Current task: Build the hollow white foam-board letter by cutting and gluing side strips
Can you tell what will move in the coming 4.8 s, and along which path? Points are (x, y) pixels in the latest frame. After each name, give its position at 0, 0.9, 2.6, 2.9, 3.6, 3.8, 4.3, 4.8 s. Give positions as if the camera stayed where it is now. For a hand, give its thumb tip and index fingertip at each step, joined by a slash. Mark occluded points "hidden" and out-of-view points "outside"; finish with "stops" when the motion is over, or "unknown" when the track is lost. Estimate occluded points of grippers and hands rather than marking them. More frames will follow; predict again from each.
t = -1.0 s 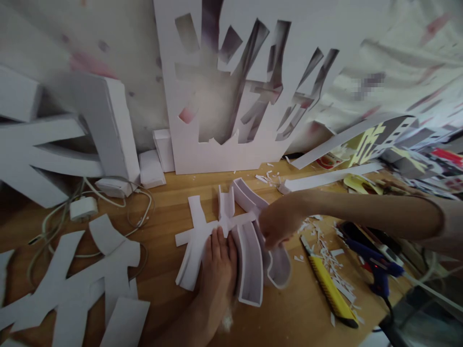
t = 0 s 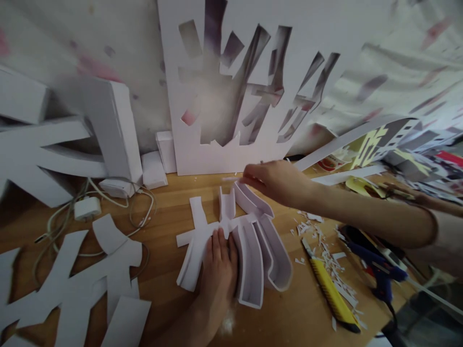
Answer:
left hand: (223, 255)/(229, 237) (225, 243)/(234, 220) (216, 236)/(235, 217) (218, 236)/(235, 218) (222, 238)/(232, 226) (221, 232)/(230, 222) (226, 235)/(228, 229) (222, 235)/(220, 233)
right hand: (245, 180)/(250, 182) (284, 269)/(280, 258) (271, 273)/(263, 262) unknown

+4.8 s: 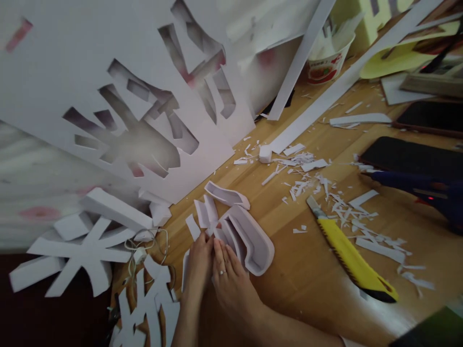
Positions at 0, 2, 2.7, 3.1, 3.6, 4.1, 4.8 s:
right hand: (214, 275)/(212, 250) (216, 274)/(213, 252) (213, 276)/(212, 254) (215, 273)/(214, 256) (206, 285)/(202, 271) (277, 284)/(280, 311) (247, 312)/(251, 335)

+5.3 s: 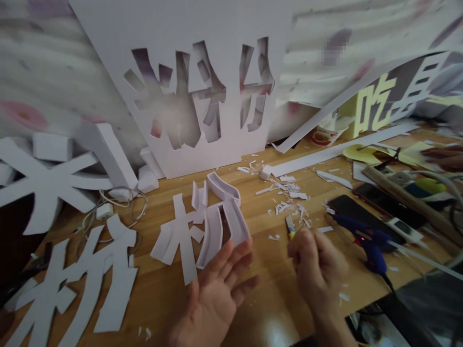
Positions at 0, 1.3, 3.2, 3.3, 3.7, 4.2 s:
left hand: (193, 274)/(230, 245) (273, 295)/(279, 285) unknown
right hand: (301, 231)/(297, 256) (335, 220)/(327, 238) (311, 266)/(304, 270) (323, 278)/(313, 297) (246, 266)/(254, 240) (226, 246)/(243, 222)

